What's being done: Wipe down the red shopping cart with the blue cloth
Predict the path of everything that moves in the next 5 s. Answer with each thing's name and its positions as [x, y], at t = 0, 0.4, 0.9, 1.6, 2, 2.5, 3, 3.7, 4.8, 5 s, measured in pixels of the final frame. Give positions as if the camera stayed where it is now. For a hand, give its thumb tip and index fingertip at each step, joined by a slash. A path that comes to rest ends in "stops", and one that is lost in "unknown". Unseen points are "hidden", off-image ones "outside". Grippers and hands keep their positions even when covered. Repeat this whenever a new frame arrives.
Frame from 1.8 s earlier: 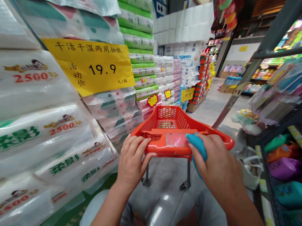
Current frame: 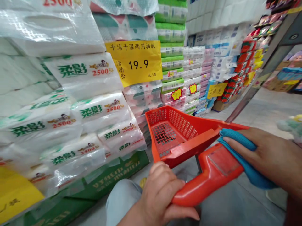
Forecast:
red shopping cart: [184, 141] [179, 146] [185, 146] [187, 146] [185, 142] [186, 139] [189, 141] [193, 134] [196, 128] [194, 127]
blue cloth: [245, 157] [237, 161] [223, 170] [217, 185] [210, 188] [235, 174] [231, 190] [244, 170] [234, 137] [243, 138]
left hand: outside/[185, 186] outside/[183, 188] [181, 213]/[175, 177] [183, 202]/[177, 166] [174, 199]/[172, 161] [196, 205]/[185, 164] [186, 170]/[181, 146] [196, 151]/[190, 138] [178, 137]/[174, 138] [179, 138]/[173, 138]
right hand: [224, 142]/[225, 136] [219, 153]/[221, 145] [214, 167]/[218, 154] [206, 186]/[209, 172] [207, 186]/[208, 173] [219, 167]/[222, 158] [220, 181]/[223, 170] [230, 161]/[235, 154] [230, 136]/[235, 129] [237, 137]/[247, 131]

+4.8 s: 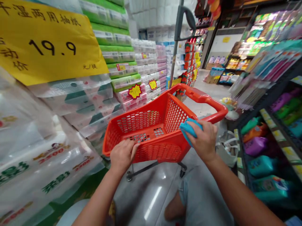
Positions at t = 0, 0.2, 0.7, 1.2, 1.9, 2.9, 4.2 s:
red shopping cart: [156, 129] [154, 129] [151, 131] [142, 129] [143, 127] [143, 125] [143, 124]
blue cloth: [190, 130] [196, 128] [173, 138] [157, 136] [160, 134] [171, 134] [161, 131]
left hand: [139, 145]/[135, 147] [140, 146]/[135, 147] [136, 149]/[131, 149] [131, 145]/[125, 143] [128, 142]/[124, 140] [126, 143]/[122, 142] [131, 143]/[126, 142]
right hand: [187, 129]/[190, 122] [192, 129]/[198, 121] [175, 140]/[177, 133] [163, 135]/[161, 128] [165, 136]/[163, 128] [175, 131]/[179, 127] [160, 136]/[159, 126]

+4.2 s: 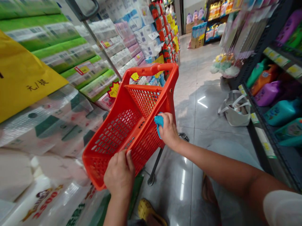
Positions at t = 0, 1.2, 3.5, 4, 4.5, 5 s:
blue cloth: [159, 124] [163, 131] hidden [155, 139] [148, 134] [148, 134]
left hand: [129, 153]/[126, 153] [137, 138]/[136, 144] [138, 138]/[136, 143] [136, 141]/[136, 145] [130, 152]/[130, 152] [129, 151]/[131, 152]

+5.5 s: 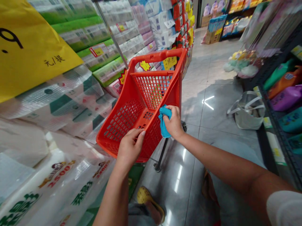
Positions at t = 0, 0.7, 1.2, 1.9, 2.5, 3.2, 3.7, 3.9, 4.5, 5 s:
red shopping cart: [146, 110] [148, 109] [148, 109] [147, 109] [148, 109] [149, 111] [156, 113] [157, 113] [161, 120] [156, 124]
blue cloth: [165, 120] [157, 139] [159, 140] [154, 162] [155, 166] [166, 164] [172, 166] [189, 161] [192, 164] [198, 154]
left hand: [145, 132]/[147, 133] [146, 132]/[148, 133] [146, 133]/[148, 134] [147, 132]/[148, 133] [149, 135]/[151, 129] [158, 160]/[156, 149] [158, 151]/[152, 146] [165, 151]/[158, 148] [170, 165]/[158, 164] [180, 171]/[165, 170]
right hand: [164, 120]/[163, 113] [158, 139]/[155, 131] [160, 139]/[157, 132] [159, 146]/[161, 140] [155, 152]/[155, 149] [168, 149]/[174, 143] [174, 162]/[177, 153] [192, 151]/[197, 146] [194, 165]/[186, 157] [198, 157]/[193, 144]

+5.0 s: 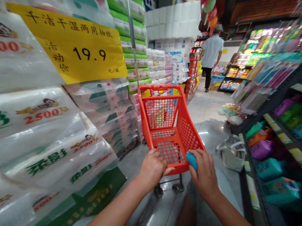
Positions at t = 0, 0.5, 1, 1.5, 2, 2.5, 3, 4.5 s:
red shopping cart: [166, 131] [168, 132] [168, 129] [172, 128] [175, 125] [175, 126] [177, 125] [178, 113]
blue cloth: [192, 160] [182, 168] [169, 174] [181, 173] [188, 173] [181, 176] hidden [212, 147]
left hand: [176, 170]/[162, 169] [166, 172]/[165, 166] [163, 172]/[164, 168] [167, 169]/[168, 164] [167, 167]/[168, 163] [169, 165]/[169, 162] [177, 167]/[177, 163] [181, 130]/[178, 128]
right hand: [191, 163]/[190, 152] [183, 169]/[182, 156] [171, 177]/[168, 164] [185, 174]/[182, 166] [186, 176]/[190, 166] [191, 170]/[195, 166] unknown

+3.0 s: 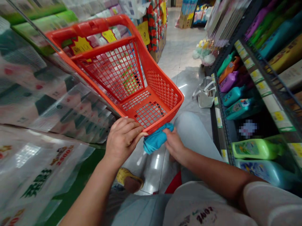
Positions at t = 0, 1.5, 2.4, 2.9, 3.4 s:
red shopping cart: [132, 85] [131, 65] [110, 86] [109, 92] [111, 89]
blue cloth: hidden [181, 98] [177, 83] [174, 83] [153, 103]
left hand: [146, 134]/[146, 130] [144, 91]/[140, 89] [125, 101]/[125, 98] [128, 105]/[127, 102] [129, 102]/[123, 101]

